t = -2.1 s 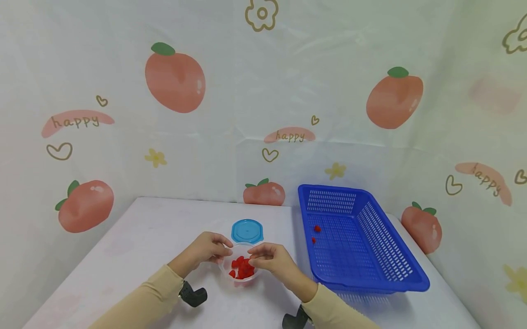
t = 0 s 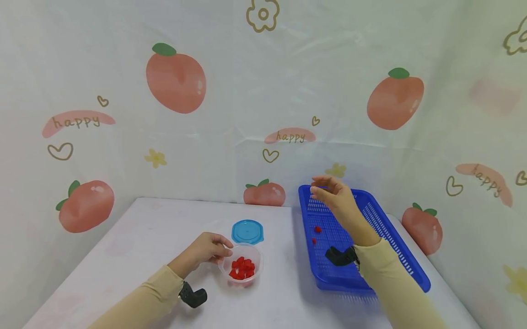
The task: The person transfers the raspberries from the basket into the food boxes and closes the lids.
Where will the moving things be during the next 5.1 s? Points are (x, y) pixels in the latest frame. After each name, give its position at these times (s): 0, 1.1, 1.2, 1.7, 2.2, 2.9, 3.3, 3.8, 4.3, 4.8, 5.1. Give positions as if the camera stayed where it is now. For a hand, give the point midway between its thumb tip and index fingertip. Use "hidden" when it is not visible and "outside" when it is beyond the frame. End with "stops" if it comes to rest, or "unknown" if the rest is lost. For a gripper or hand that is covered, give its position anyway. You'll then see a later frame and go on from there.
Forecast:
red raspberry: (318, 229) (318, 229) (318, 229) (317, 229) (317, 229) (324, 212) (333, 190) (337, 176) (309, 198) (267, 239) (260, 249)
right hand: (310, 187) (318, 219) (317, 223) (318, 233) (318, 234) (322, 215) (330, 192) (338, 178) (307, 202) (264, 242) (256, 252)

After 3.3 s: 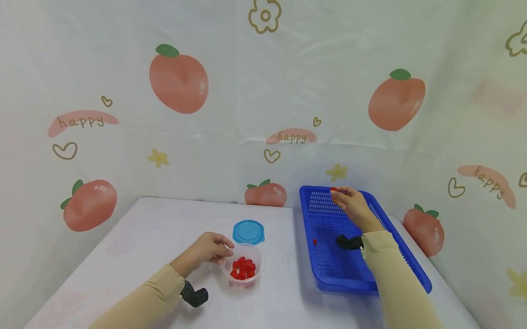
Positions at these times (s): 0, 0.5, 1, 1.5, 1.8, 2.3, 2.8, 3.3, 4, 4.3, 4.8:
red raspberry: (333, 190) (339, 176) (310, 198) (268, 238) (261, 247) (254, 254) (252, 256) (252, 258) hidden hidden hidden
right hand: (332, 192) (339, 179) (308, 202) (265, 242) (257, 251) (250, 257) (248, 259) (248, 261) (248, 262) (248, 261) (247, 267)

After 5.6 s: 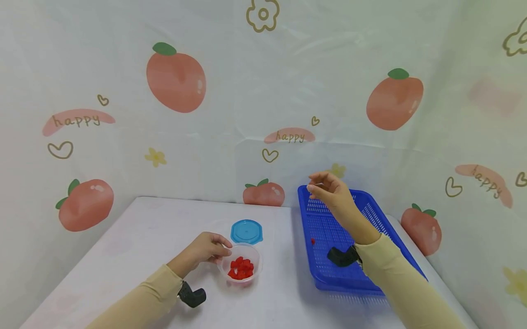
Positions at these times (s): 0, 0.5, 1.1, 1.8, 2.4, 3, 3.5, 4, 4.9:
red raspberry: (313, 241) (313, 241) (313, 241) (314, 241) (313, 240) (316, 210) (316, 192) (291, 205) (250, 252)
right hand: (308, 185) (314, 202) (313, 233) (312, 246) (312, 246) (314, 213) (313, 194) (288, 207) (246, 254)

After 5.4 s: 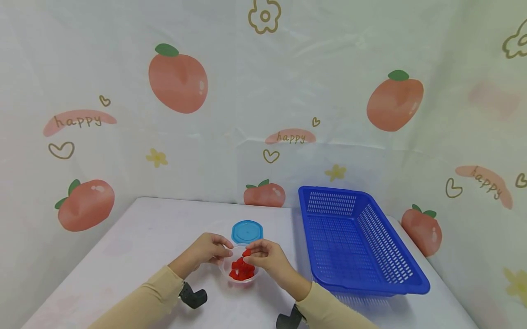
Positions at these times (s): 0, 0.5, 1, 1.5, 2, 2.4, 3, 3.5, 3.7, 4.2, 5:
left hand: (230, 252) (230, 252) (229, 252) (229, 252) (229, 252) (227, 248) (225, 222) (232, 212) (230, 216) (231, 221) (230, 223)
right hand: (243, 255) (241, 257) (240, 258) (240, 259) (241, 257) (242, 250) (251, 205) (258, 204) (258, 214) (260, 221) (259, 221)

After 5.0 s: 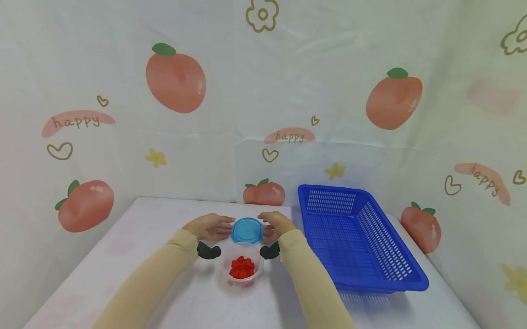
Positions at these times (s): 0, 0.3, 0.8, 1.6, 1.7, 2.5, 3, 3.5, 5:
round blue plastic lid: (247, 230) (244, 227) (240, 221) (245, 214) (247, 215) (251, 217) (250, 223) (247, 243) (242, 260)
left hand: (230, 222) (227, 222) (224, 218) (228, 214) (230, 217) (232, 217) (230, 219) (228, 237) (224, 255)
right hand: (259, 220) (258, 218) (251, 220) (259, 211) (260, 212) (264, 215) (263, 220) (261, 241) (255, 261)

